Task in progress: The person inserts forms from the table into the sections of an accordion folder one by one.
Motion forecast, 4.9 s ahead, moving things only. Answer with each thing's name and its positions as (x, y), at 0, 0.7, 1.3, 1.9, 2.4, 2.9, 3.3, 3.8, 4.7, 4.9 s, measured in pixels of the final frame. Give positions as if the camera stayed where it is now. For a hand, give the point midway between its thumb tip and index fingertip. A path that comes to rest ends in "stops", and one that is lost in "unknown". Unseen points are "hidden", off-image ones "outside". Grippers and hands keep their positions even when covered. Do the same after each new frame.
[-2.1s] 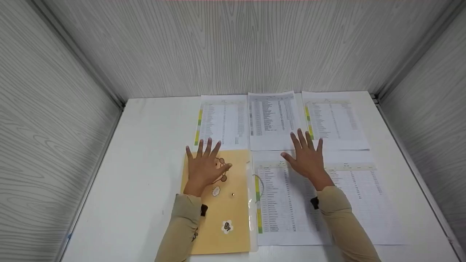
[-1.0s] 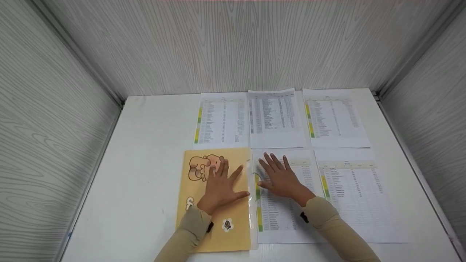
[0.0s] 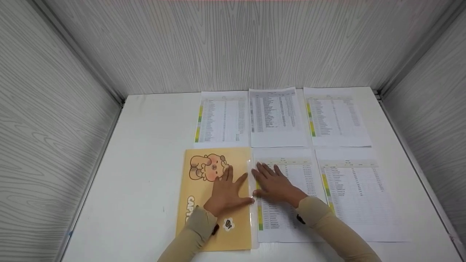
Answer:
left hand: (247, 182) (246, 180) (244, 179) (235, 179) (226, 173) (218, 169) (205, 168) (199, 169) (194, 168) (190, 168)

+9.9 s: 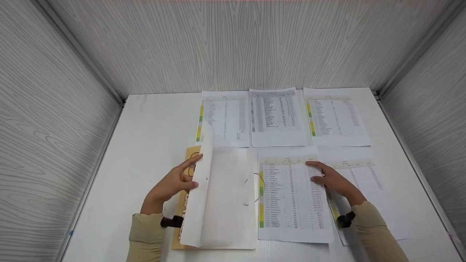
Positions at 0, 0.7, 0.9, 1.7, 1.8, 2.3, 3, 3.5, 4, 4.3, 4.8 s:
yellow cartoon accordion folder: (215, 197) (214, 197) (214, 197) (212, 196) (211, 196) (206, 196) (202, 196) stops
printed form with yellow-green stripe: (293, 193) (303, 185) (303, 176) (270, 173) (267, 176) (255, 183) (244, 185) (244, 187) (238, 187) stops
right hand: (305, 167) (321, 156) (324, 149) (290, 146) (286, 148) (273, 154) (260, 155) (260, 156) (252, 156) (248, 155) (254, 165)

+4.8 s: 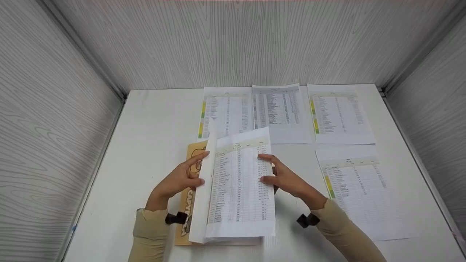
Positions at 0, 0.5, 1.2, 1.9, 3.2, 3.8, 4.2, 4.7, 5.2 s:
printed form with yellow-green stripe: (239, 184) (239, 183) (240, 183) (239, 183) (235, 183) (234, 182) (235, 182) (230, 183) (228, 182)
right hand: (257, 163) (253, 161) (254, 161) (253, 162) (248, 162) (249, 160) (249, 161) (241, 162) (238, 163)

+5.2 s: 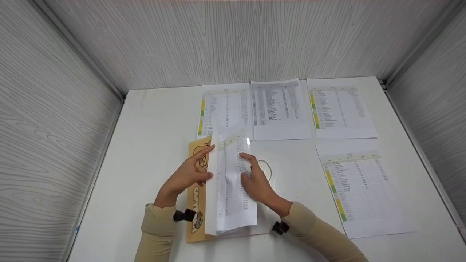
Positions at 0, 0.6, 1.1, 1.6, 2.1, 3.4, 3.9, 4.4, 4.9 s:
right hand: (238, 160) (243, 167) (234, 170) (230, 169) (235, 168) (228, 174) stops

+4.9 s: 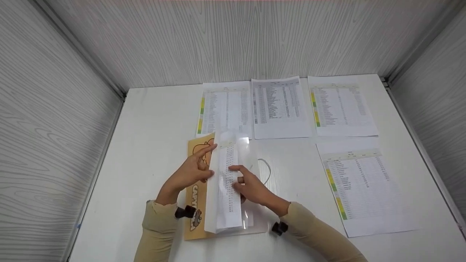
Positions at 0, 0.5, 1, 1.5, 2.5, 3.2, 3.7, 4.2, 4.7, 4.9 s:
right hand: (227, 172) (229, 171) (226, 169) (226, 169) (259, 166) (338, 155) (378, 160) (386, 165) stops

